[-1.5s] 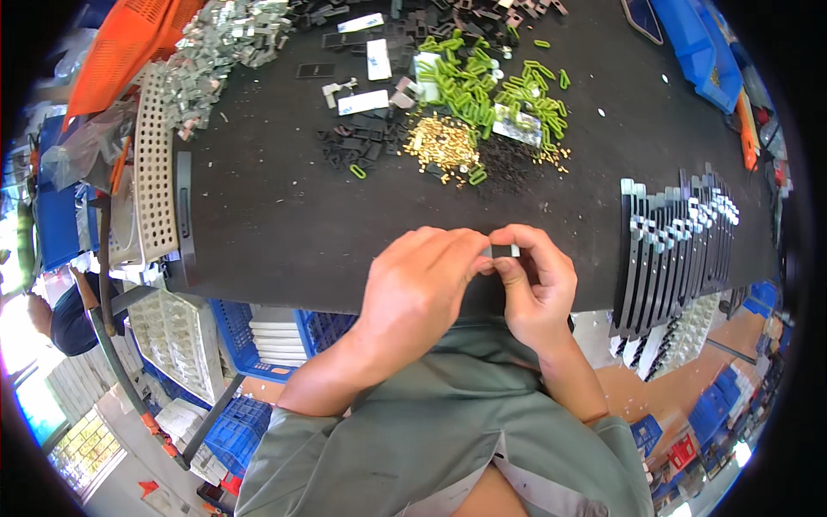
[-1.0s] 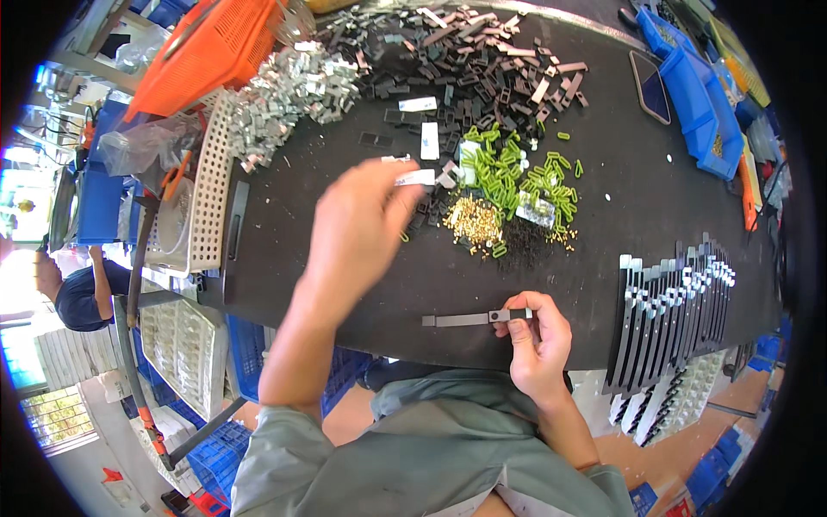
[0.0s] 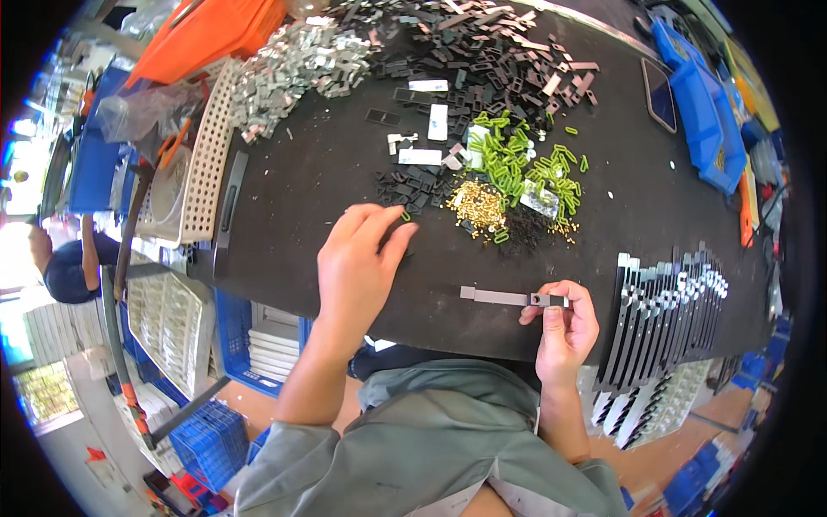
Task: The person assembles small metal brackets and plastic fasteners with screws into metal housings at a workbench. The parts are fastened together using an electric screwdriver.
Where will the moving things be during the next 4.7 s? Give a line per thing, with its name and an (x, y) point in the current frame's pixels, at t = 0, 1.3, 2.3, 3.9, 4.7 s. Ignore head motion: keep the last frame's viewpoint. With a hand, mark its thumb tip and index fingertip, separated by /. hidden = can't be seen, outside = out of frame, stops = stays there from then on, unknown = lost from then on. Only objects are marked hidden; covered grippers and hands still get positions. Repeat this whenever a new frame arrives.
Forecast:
narrow metal slider strip: (513, 299) (516, 290) (514, 293) (558, 290) (568, 288)
long grey metal housing: (231, 200) (231, 200) (231, 193) (420, 293) (425, 291)
small black plastic end piece: hidden (467, 282) (456, 288) (505, 265) (515, 260)
left hand: (402, 225)/(392, 214) (457, 304)/(467, 275) (228, 224)/(227, 223) (527, 158)/(530, 151) (392, 280)/(402, 270)
right hand: (551, 303)/(553, 291) (550, 296)/(550, 285) (549, 295)/(550, 285) (590, 305)/(591, 295) (601, 303)/(604, 291)

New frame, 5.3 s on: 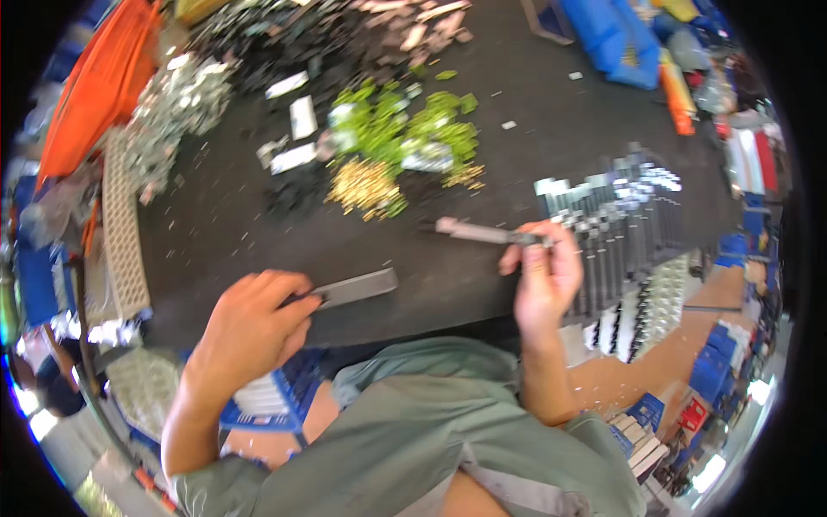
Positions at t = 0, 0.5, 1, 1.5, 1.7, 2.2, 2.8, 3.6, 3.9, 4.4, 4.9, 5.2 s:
narrow metal slider strip: (492, 234) (485, 252) (478, 266) hidden hidden hidden hidden hidden hidden hidden hidden hidden
long grey metal housing: (336, 292) (355, 262) (397, 277) (458, 288) (456, 326) (402, 287) (416, 266) (338, 323) (352, 330) (367, 309) (413, 272) (414, 272)
black rectangular plastic frame: (254, 133) (254, 133) (254, 133) (254, 133) (254, 133) (254, 133) (255, 123) hidden hidden hidden (453, 256) (457, 256)
left hand: (305, 324)/(313, 304) (323, 281)/(322, 274) (364, 299)/(361, 287) (443, 303)/(474, 276) (452, 320)/(446, 302) (382, 305)/(370, 296) (257, 137)/(244, 136) (443, 329)/(441, 278) (452, 320)/(454, 287) (334, 317)/(309, 264) (407, 271)/(393, 251) (428, 257)/(420, 220)
right hand: (533, 242)/(534, 229) (535, 252)/(533, 234) (484, 274)/(486, 254) (523, 278)/(524, 261) (537, 317)/(546, 291) (501, 269)/(495, 246) (524, 236)/(526, 205) (477, 264)/(474, 263) (478, 283)/(482, 281) (536, 346)/(556, 319) (355, 339)/(328, 303) (346, 331)/(324, 291)

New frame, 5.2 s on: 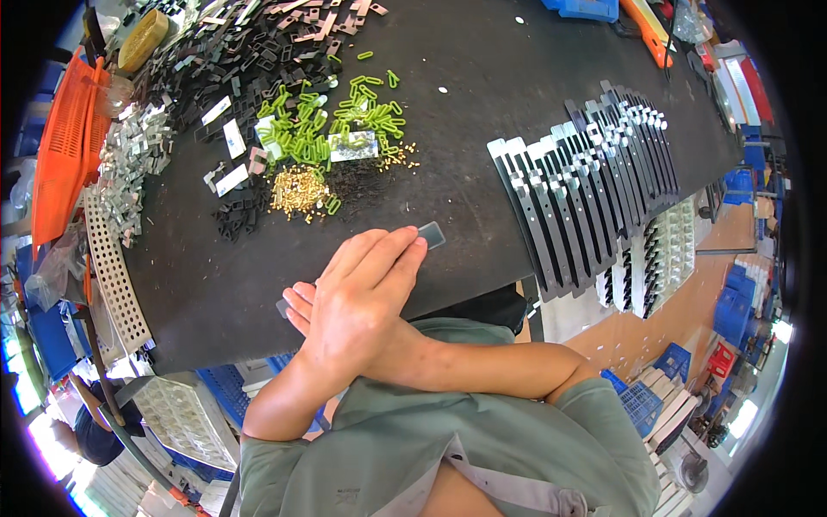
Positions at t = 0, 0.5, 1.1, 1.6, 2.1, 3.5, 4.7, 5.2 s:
long grey metal housing: (364, 269) (373, 263) (492, 230) (502, 206) stops
black rectangular plastic frame: (412, 245) (420, 243) (488, 194) hidden hidden hidden hidden hidden
orange electric screwdriver: (649, 31) (649, 31) (649, 31) (649, 31) (649, 31) (653, 31) (710, 110) (449, 246)
left hand: (382, 249)/(363, 214) (297, 309)/(290, 271) (419, 322)/(421, 284) (395, 317)/(399, 295) (396, 321)/(403, 303) (623, 10)/(626, 7) (696, 156)/(712, 100) (469, 326)/(445, 258)
right hand: (319, 335)/(290, 300) (358, 348)/(332, 323) (488, 268)/(503, 270) (585, 283)/(621, 273) (594, 222)/(601, 224) (664, 218)/(673, 216) (597, 1)/outside outside

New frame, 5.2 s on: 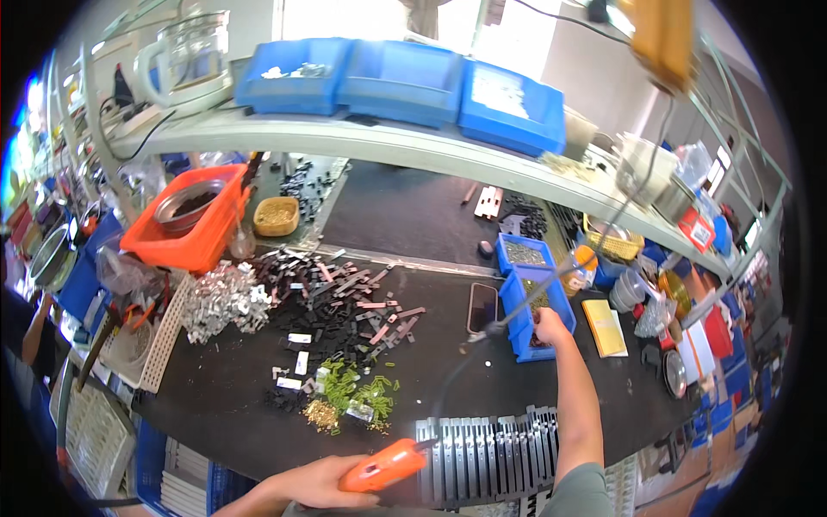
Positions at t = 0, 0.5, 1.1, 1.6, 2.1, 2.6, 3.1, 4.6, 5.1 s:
orange electric screwdriver: (384, 467) (410, 474) (361, 411) (496, 483) (513, 488) (502, 506) (510, 514) (512, 515) outside
left hand: (378, 497)/(380, 472) (400, 505)/(411, 477) (354, 452)/(394, 424) (376, 435)/(474, 466) (383, 464)/(460, 468) (393, 494)/(468, 481) (398, 509)/(472, 491) (405, 516)/(470, 498) (428, 512)/(479, 496)
right hand: (531, 325)/(534, 320) (549, 301)/(547, 302) (537, 411)/(531, 417) (427, 513)/(420, 500) (428, 509)/(417, 499) outside/(419, 506) outside/(423, 507) (432, 516)/(430, 513) (428, 508)/(415, 503)

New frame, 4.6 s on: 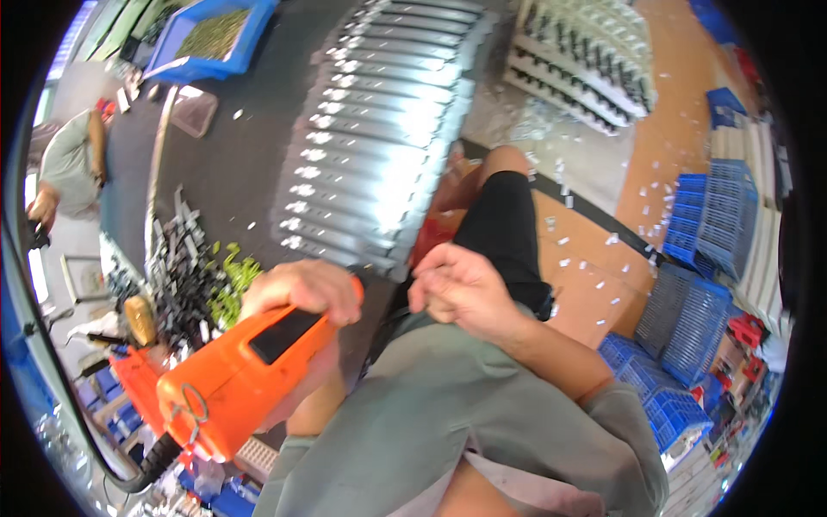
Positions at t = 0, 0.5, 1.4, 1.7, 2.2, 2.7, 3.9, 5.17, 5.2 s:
orange electric screwdriver: (258, 362) (229, 387) (208, 352) (224, 334) (265, 280) (257, 331) (243, 294) (179, 276) (186, 264)
handful of brass screws: hidden hidden (456, 284) hidden hidden hidden (444, 285) (438, 270) (441, 270)
left hand: (260, 450)/(313, 301) (205, 469)/(240, 350) (180, 446)/(222, 292) (212, 422)/(266, 270) (214, 346)/(277, 235) (162, 407)/(198, 310) (221, 385)/(296, 224) (168, 373)/(238, 193) (170, 360)/(246, 182)
right hand: (428, 274)/(420, 273) (397, 285)/(388, 294) (452, 259)/(424, 270) (432, 270)/(409, 272) (398, 265)/(383, 264) (383, 275)/(373, 282) (433, 259)/(410, 265) (435, 247)/(406, 249) (434, 246)/(407, 247)

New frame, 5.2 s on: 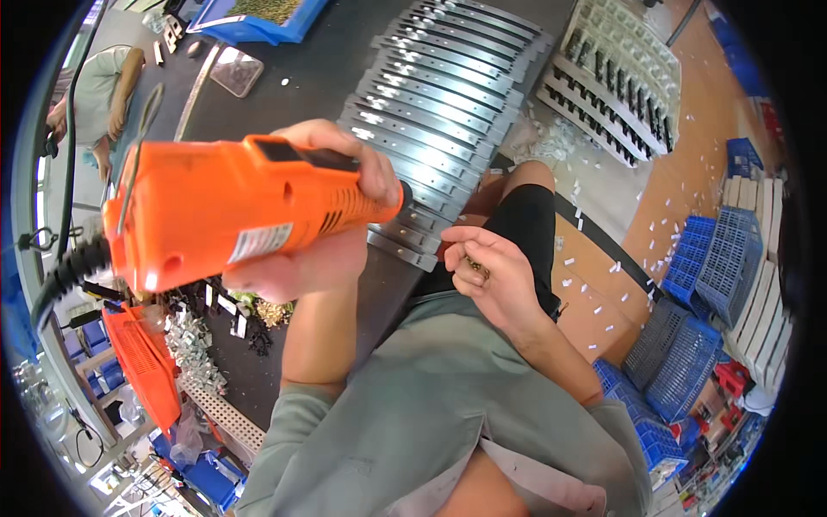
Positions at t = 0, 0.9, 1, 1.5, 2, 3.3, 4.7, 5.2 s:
orange electric screwdriver: (252, 207) (317, 214) (315, 216) (269, 260) (303, 186) (367, 227) (299, 251) (287, 142)
handful of brass screws: (476, 268) hidden hidden hidden (483, 256) hidden hidden (505, 265)
left hand: (204, 311)/(336, 137) (265, 320)/(404, 154) (262, 315)/(406, 157) (162, 369)/(325, 187) (239, 305)/(387, 114) (164, 288)/(288, 165) (296, 348)/(396, 211) (222, 257)/(380, 89)
right hand: (473, 244)/(447, 240) (475, 248)/(456, 246) (470, 247)/(453, 246) (469, 246)/(445, 249) (480, 245)/(456, 230) (426, 229)/(417, 228) (520, 221)/(486, 253) (501, 248)/(488, 243)

